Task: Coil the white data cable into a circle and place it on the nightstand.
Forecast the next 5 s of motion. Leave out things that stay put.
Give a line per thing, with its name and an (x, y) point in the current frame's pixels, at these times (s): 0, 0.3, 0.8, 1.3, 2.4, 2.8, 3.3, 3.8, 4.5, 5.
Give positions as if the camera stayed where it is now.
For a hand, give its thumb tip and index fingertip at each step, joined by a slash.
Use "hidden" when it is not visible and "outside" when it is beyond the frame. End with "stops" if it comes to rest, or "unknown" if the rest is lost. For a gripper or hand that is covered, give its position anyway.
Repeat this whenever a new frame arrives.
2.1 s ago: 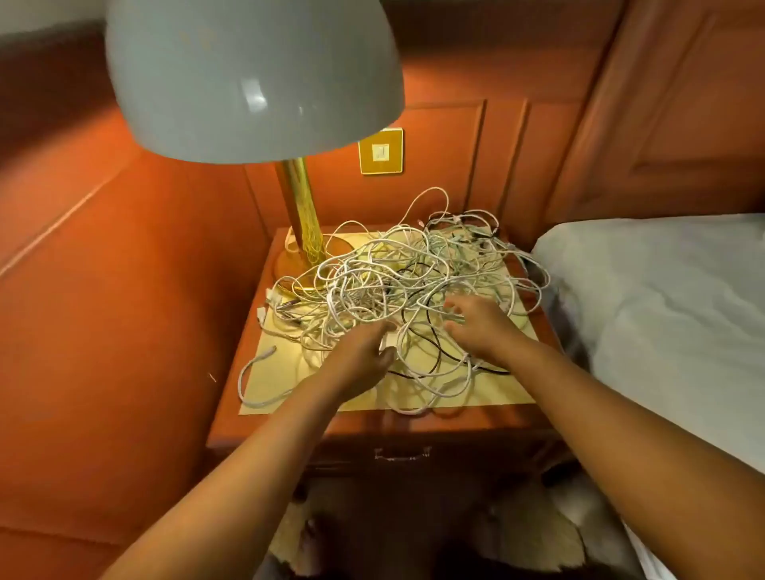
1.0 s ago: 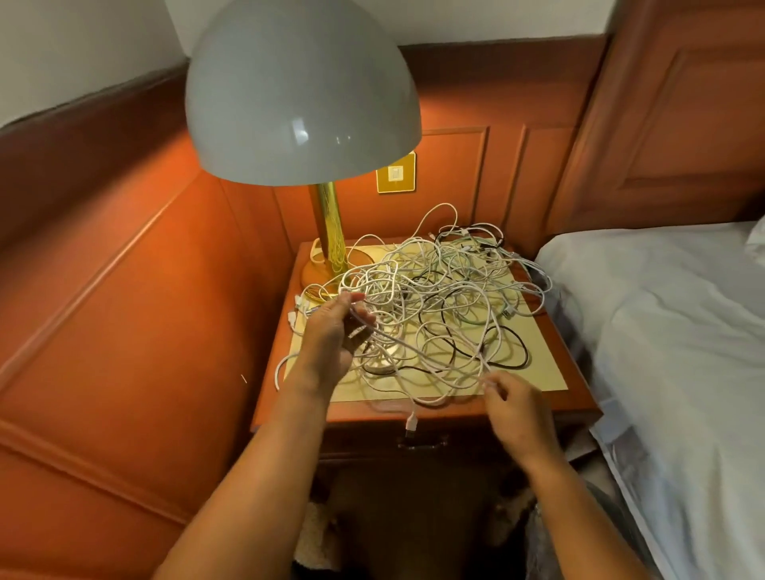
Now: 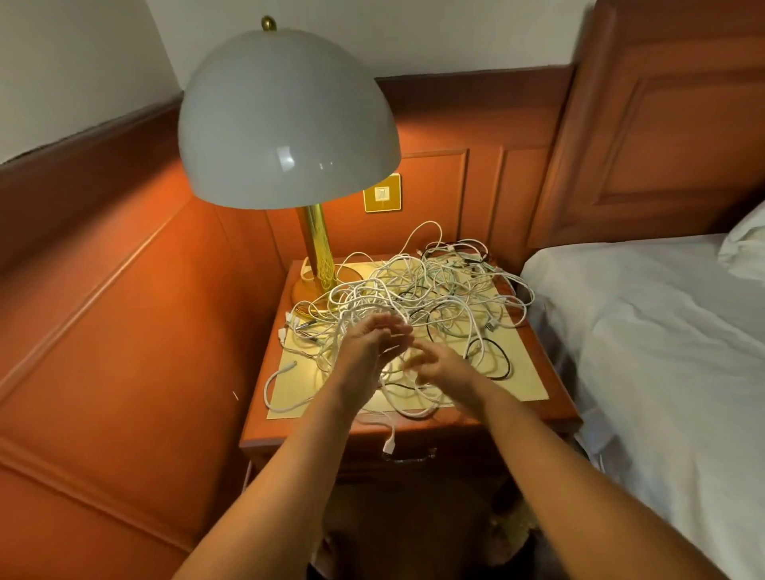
white data cable: (406, 347) (401, 339) (460, 278) (453, 398) (379, 368) (373, 341) (442, 298) (392, 366) (482, 243) (412, 392)
left hand: (387, 333)/(402, 323) (354, 352)/(363, 335) (294, 297)/(303, 292) (358, 355)/(313, 332) (320, 346)/(319, 351) (347, 379)/(348, 385) (338, 338)/(349, 341) (282, 280)/(290, 279) (304, 310)/(302, 308) (412, 325)/(428, 331)
right hand: (416, 376)/(398, 350) (454, 348)/(444, 348) (609, 209)/(614, 205) (480, 347)/(473, 334) (399, 317)/(397, 332) (389, 268)/(385, 270) (471, 199)/(487, 172) (497, 342)/(492, 345) (616, 94)/(587, 94) (422, 415)/(409, 420)

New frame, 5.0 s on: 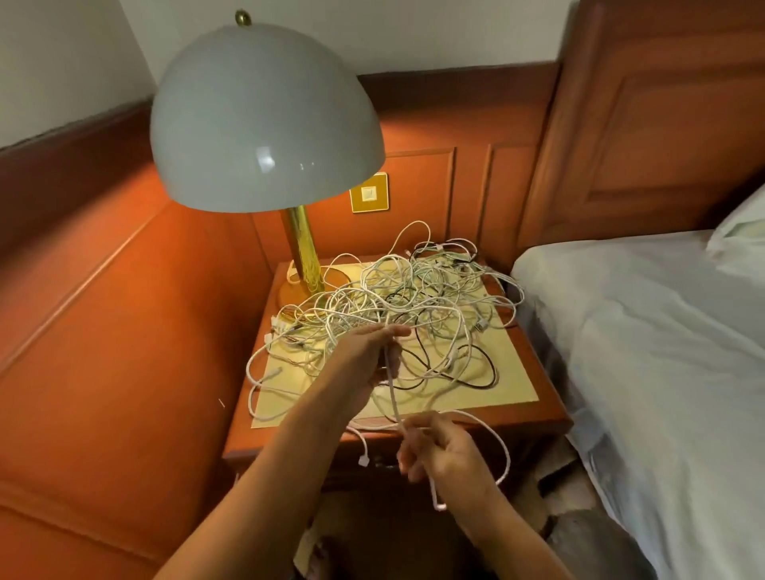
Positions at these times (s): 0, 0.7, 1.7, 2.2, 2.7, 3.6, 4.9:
white data cable: (397, 401) (448, 390) (369, 414) (395, 381) (413, 312) (378, 360) (373, 322)
left hand: (397, 330)/(413, 336) (386, 355)/(396, 351) (350, 324)/(360, 337) (370, 330)/(390, 352) (376, 309)/(394, 325) (357, 282)/(384, 280) (349, 294)/(379, 292)
right hand: (408, 424)/(394, 430) (449, 280)/(441, 267) (378, 414)/(370, 444) (397, 291)/(410, 294) (382, 243)/(416, 246) (386, 405)/(366, 403) (397, 329)/(367, 326)

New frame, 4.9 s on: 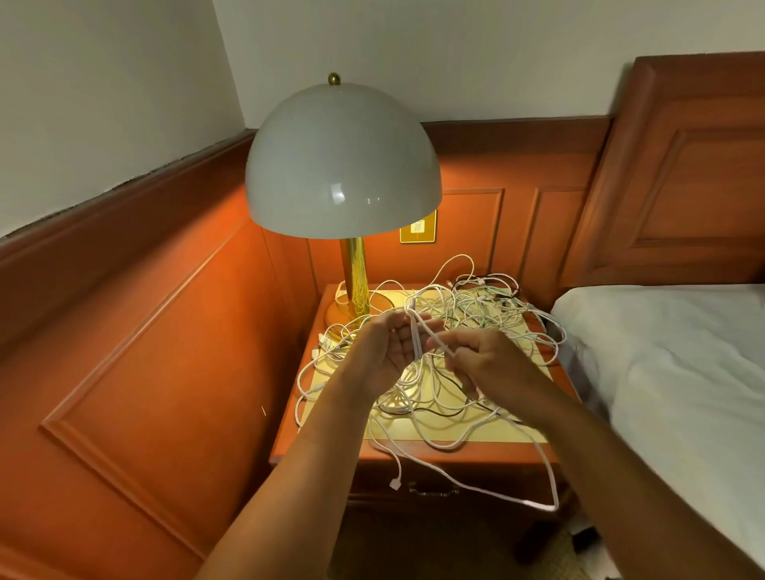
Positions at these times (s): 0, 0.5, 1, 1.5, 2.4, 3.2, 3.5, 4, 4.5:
white data cable: (428, 347) (431, 360) (441, 351) (424, 335) (428, 356) (433, 329) (430, 334) (432, 335) (421, 313)
left hand: (407, 319)/(433, 319) (419, 304)/(447, 304) (445, 325)/(464, 351) (401, 298)/(438, 305) (435, 333)/(455, 353) (424, 305)/(456, 301) (436, 316)/(461, 320) (438, 318)/(454, 328) (414, 287)/(444, 290)
right hand: (451, 355)/(424, 350) (435, 404)/(420, 419) (452, 299)/(453, 301) (434, 353)/(423, 357) (430, 309)/(455, 309) (433, 401)/(412, 436) (456, 343)/(463, 367) (444, 272)/(457, 284) (437, 380)/(421, 411)

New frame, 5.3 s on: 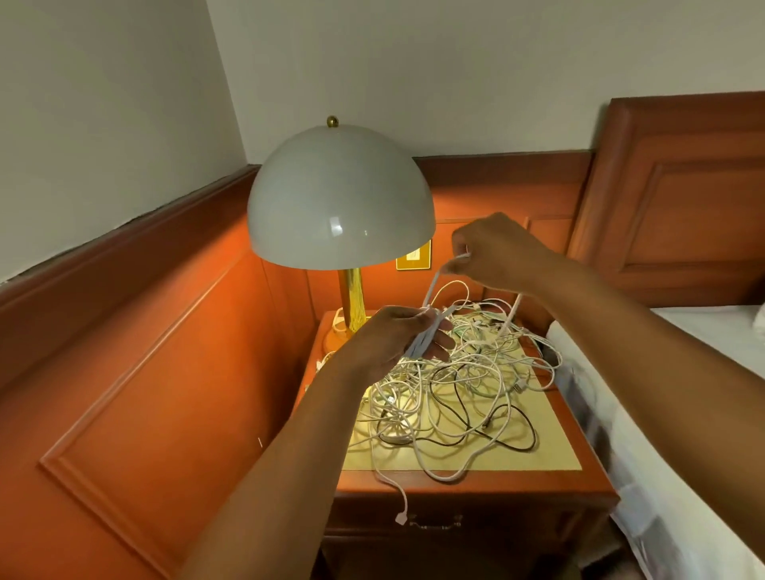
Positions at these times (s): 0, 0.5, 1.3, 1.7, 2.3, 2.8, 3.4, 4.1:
white data cable: (423, 337) (428, 341) (419, 364) (424, 378) (418, 399) (424, 428) (415, 387) (411, 372)
left hand: (432, 313)/(448, 329) (421, 317)/(452, 325) (425, 342)/(447, 357) (427, 362)/(444, 376) (412, 379)/(443, 378) (425, 407)/(447, 422) (403, 367)/(435, 372) (405, 346)/(437, 361)
right hand: (437, 265)/(458, 265) (445, 396)/(435, 400) (442, 332)/(467, 350) (433, 334)/(442, 346) (424, 476)/(409, 498) (436, 378)/(440, 381) (427, 417)/(425, 443) (445, 366)/(450, 378)

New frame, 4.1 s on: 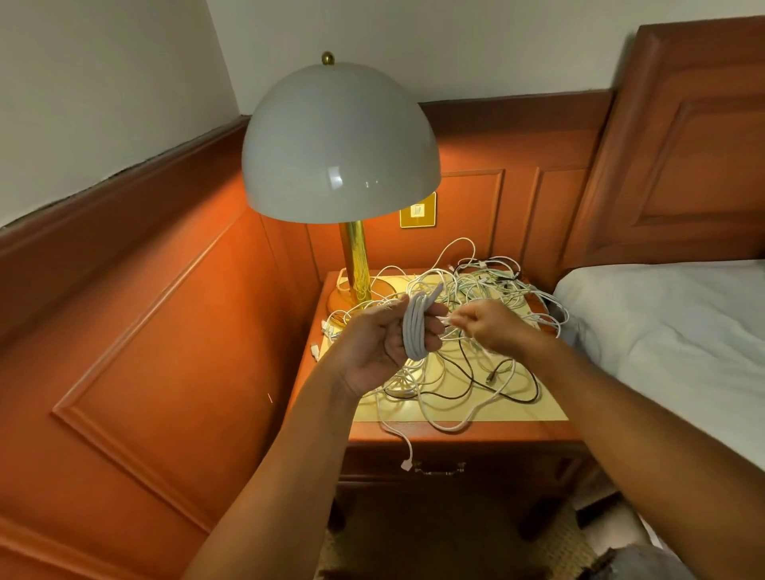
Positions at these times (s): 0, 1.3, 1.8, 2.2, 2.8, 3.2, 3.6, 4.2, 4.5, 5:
white data cable: (415, 326) (412, 326) (414, 336) (422, 319) (411, 323) (428, 326) (422, 305) (401, 288) (423, 315) (406, 309)
left hand: (408, 299)/(441, 313) (414, 299)/(445, 310) (413, 310)/(441, 329) (414, 289)/(445, 298) (414, 293)/(443, 311) (413, 276)/(460, 329) (408, 272)/(444, 292) (404, 260)/(434, 273) (432, 292)/(454, 306) (399, 278)/(431, 290)
right hand: (449, 321)/(455, 333) (429, 356)/(465, 390) (421, 267)/(457, 275) (434, 363)/(424, 367) (424, 333)/(468, 341) (433, 290)/(451, 285) (438, 329)/(431, 335) (424, 310)/(461, 336) (432, 262)/(446, 260) (433, 323)/(424, 321)

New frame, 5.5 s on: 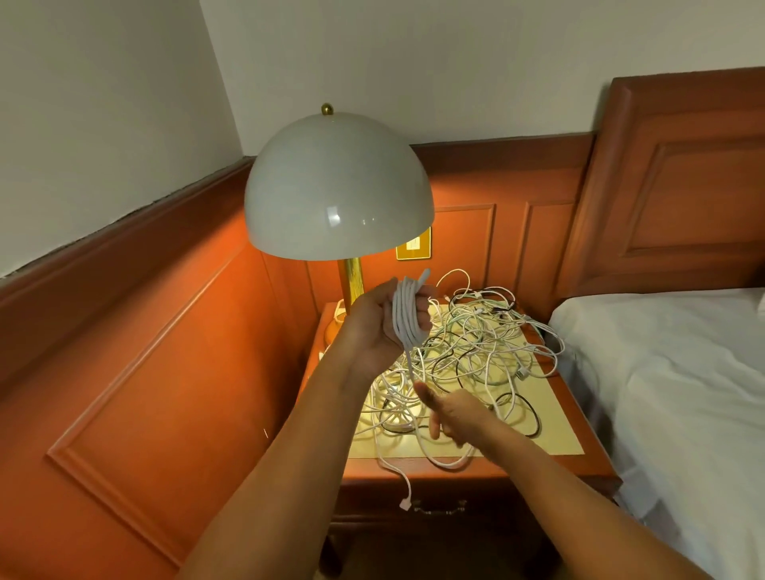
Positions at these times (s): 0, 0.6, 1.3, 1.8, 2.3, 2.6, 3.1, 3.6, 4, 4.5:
white data cable: (405, 316) (416, 346) (384, 305) (413, 347) (383, 313) (393, 311) (416, 340) (417, 322) (389, 296) (392, 338)
left hand: (406, 283)/(438, 294) (413, 319)/(437, 331) (375, 272)/(407, 277) (415, 314)/(439, 337) (374, 286)/(405, 288) (388, 274)/(421, 284) (419, 309)/(441, 324) (410, 295)/(437, 305) (382, 263)/(416, 273) (395, 311)/(413, 322)
right hand: (413, 383)/(431, 435) (427, 289)/(445, 298) (426, 390)/(416, 410) (429, 289)/(443, 299) (402, 380)/(404, 416) (415, 373)/(422, 405) (434, 287)/(450, 295) (424, 336)/(423, 340) (410, 368)/(425, 417) (399, 283)/(438, 281)

